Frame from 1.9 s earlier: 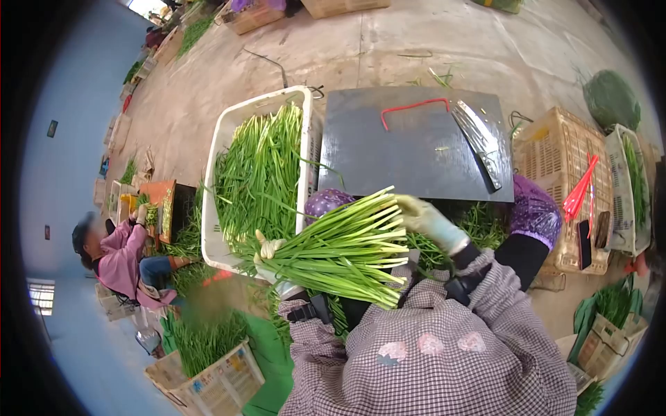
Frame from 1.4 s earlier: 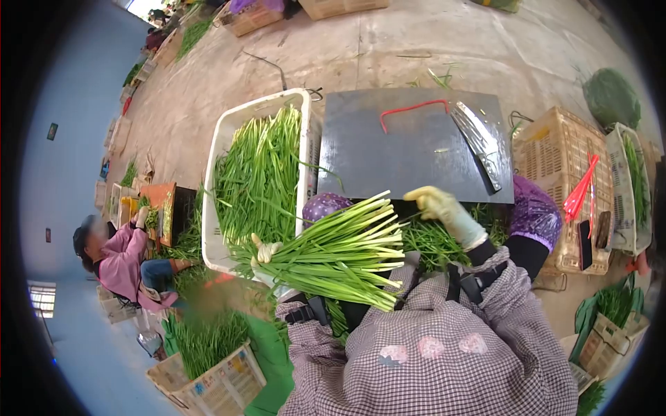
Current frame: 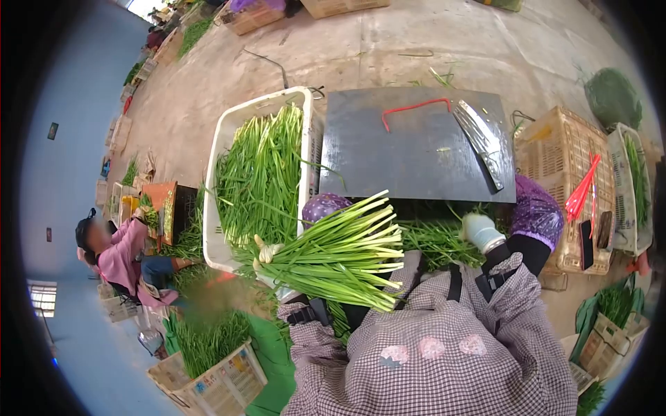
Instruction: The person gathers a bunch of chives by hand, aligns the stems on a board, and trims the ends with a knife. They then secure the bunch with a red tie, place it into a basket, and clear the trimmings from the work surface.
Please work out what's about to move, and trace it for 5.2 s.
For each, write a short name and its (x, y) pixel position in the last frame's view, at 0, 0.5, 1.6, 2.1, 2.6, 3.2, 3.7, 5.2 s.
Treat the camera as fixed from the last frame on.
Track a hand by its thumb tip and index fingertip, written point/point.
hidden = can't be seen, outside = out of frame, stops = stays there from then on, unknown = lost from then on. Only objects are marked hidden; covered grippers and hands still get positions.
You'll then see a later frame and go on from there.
bunch of chives: (327, 254) (326, 253) (328, 251) (326, 252) (329, 249) (328, 250) (328, 250) (334, 237)
left hand: (257, 257)/(256, 238) (256, 260)/(258, 259) (259, 256)/(259, 236) (259, 257)/(260, 247) (264, 257)/(265, 254) (263, 258)/(264, 257) (260, 260)/(262, 259) (250, 260)/(263, 244)
right hand: (451, 221)/(455, 218) (401, 208)/(397, 211) (393, 211)/(385, 213) (392, 237)/(394, 219) (432, 241)/(434, 225) (453, 220)/(451, 215) (428, 218)/(420, 218) (409, 280)/(396, 260)

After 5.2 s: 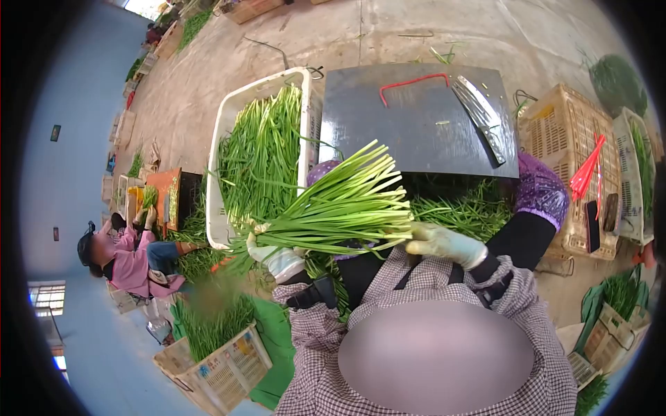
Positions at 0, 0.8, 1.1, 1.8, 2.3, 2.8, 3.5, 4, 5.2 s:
bunch of chives: (333, 211) (323, 201) (323, 201) (323, 202) (328, 202) (330, 200) stops
left hand: (250, 236)/(262, 219) (255, 228)/(276, 213) (277, 226)/(267, 223) (251, 229)/(268, 215) (273, 229)/(273, 217) (260, 230)/(276, 219) (257, 228)/(272, 216) (272, 227)/(265, 221) (296, 230)/(277, 226)
right hand: (405, 248)/(393, 230) (381, 201)/(376, 180) (433, 168)/(424, 173) (380, 207)/(385, 206) (455, 230)/(453, 230) (381, 231)/(387, 218) (376, 248)/(384, 226) (408, 231)/(407, 229) (432, 210)/(432, 203)

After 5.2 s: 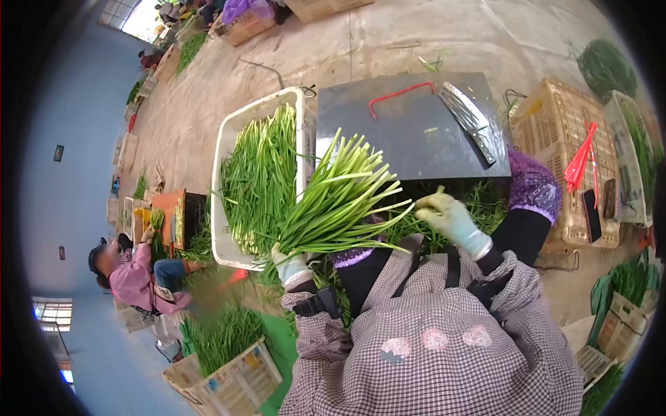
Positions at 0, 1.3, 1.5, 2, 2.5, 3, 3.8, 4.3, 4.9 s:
bunch of chives: (328, 208) (328, 209) (326, 209) (327, 208) (331, 209) (328, 211) (326, 214) (329, 217) (329, 223)
left hand: (295, 242)/(278, 239) (292, 244)/(291, 235) (298, 242)/(293, 236) (298, 242)/(296, 233) (283, 241)/(287, 234) (268, 243)/(274, 235) (269, 231)/(269, 224) (265, 231)/(275, 220) (258, 228)/(267, 221)
right hand: (422, 214)/(422, 207) (370, 207)/(359, 208) (413, 168)/(399, 183) (463, 208)/(461, 206) (362, 210)/(358, 195) (422, 221)/(413, 225) (389, 199)/(382, 196) (446, 203)/(452, 193) (394, 199)/(388, 187)

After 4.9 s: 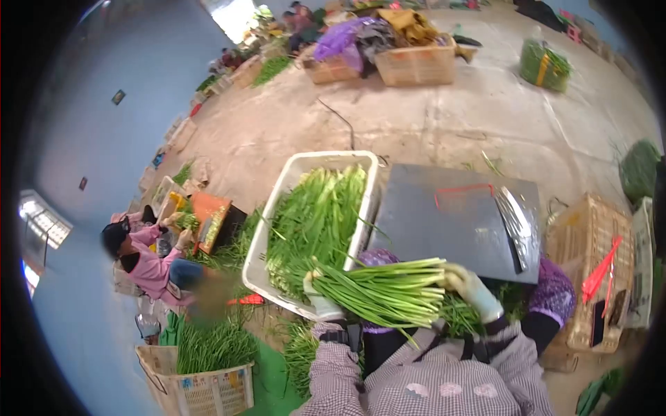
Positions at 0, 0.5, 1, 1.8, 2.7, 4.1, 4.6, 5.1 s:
left hand: (308, 273)/(319, 270) (305, 275)/(308, 259) (304, 277)/(306, 259) (301, 280)/(304, 260) (303, 277)/(310, 276) (310, 283)/(322, 281) (308, 288)/(318, 281) (302, 279)/(307, 267)
right hand: (441, 286)/(438, 275) (447, 292)/(445, 278) (425, 307)/(428, 298) (425, 324)/(426, 322) (473, 303)/(475, 304) (451, 317)/(454, 300) (447, 319)/(452, 317) (448, 323)/(455, 322)

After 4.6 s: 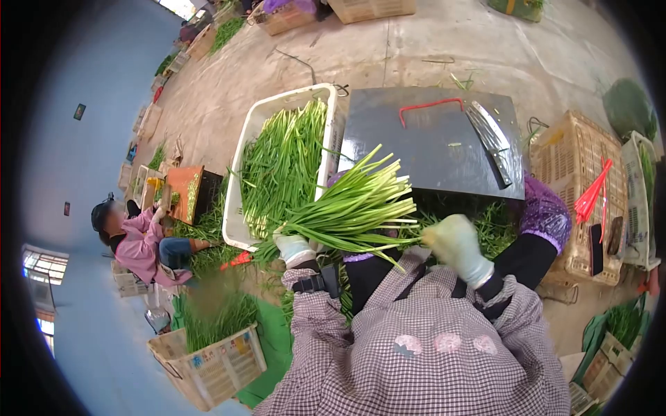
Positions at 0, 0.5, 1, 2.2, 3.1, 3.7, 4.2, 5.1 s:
bunch of chives: (341, 210) (340, 225) (328, 225) (404, 145) (473, 168) (506, 160) (529, 118) (358, 117)
left hand: (281, 228)/(290, 220) (268, 218)/(271, 204) (255, 198)/(260, 171) (363, 86)/(391, 68) (486, 215)/(490, 217) (489, 232)/(480, 212) (485, 162)/(477, 120) (373, 120)/(369, 102)
right hand: (425, 238)/(431, 235) (428, 243)/(436, 241) (439, 175)/(418, 167) (453, 256)/(442, 240) (464, 237)/(487, 223) (488, 181)/(491, 176) (473, 145)/(479, 129) (451, 187)/(451, 179)

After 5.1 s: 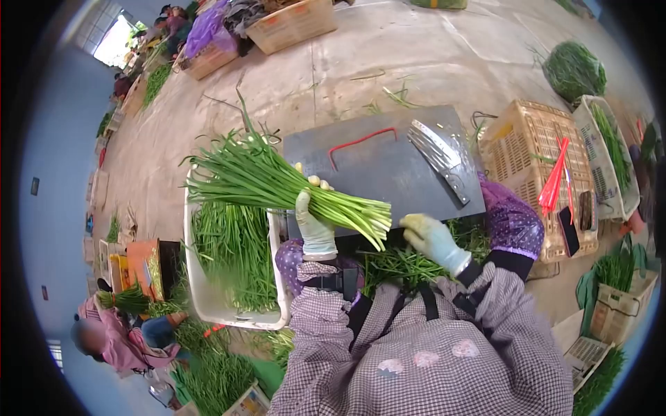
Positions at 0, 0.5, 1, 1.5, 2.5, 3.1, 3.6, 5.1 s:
bunch of chives: (291, 190) (283, 203) (285, 211) (234, 222) (392, 79) (332, 174) (297, 207) (287, 230)
red tie: (360, 139) (360, 139) (360, 139) (360, 139) (365, 135) (382, 179) (374, 206) (374, 206)
left hand: (308, 192)/(300, 167) (315, 210)/(305, 182) (306, 215)/(300, 186) (249, 219)/(253, 209) (348, 149)/(339, 138) (381, 189)/(385, 191) (282, 305)/(277, 294) (312, 347)/(305, 347)
right hand: (407, 231)/(405, 222) (387, 233)/(393, 229) (379, 249)/(384, 248) (437, 271)/(439, 257) (423, 143)/(419, 140) (391, 165)/(378, 148) (325, 205)/(317, 169) (285, 355)/(283, 345)

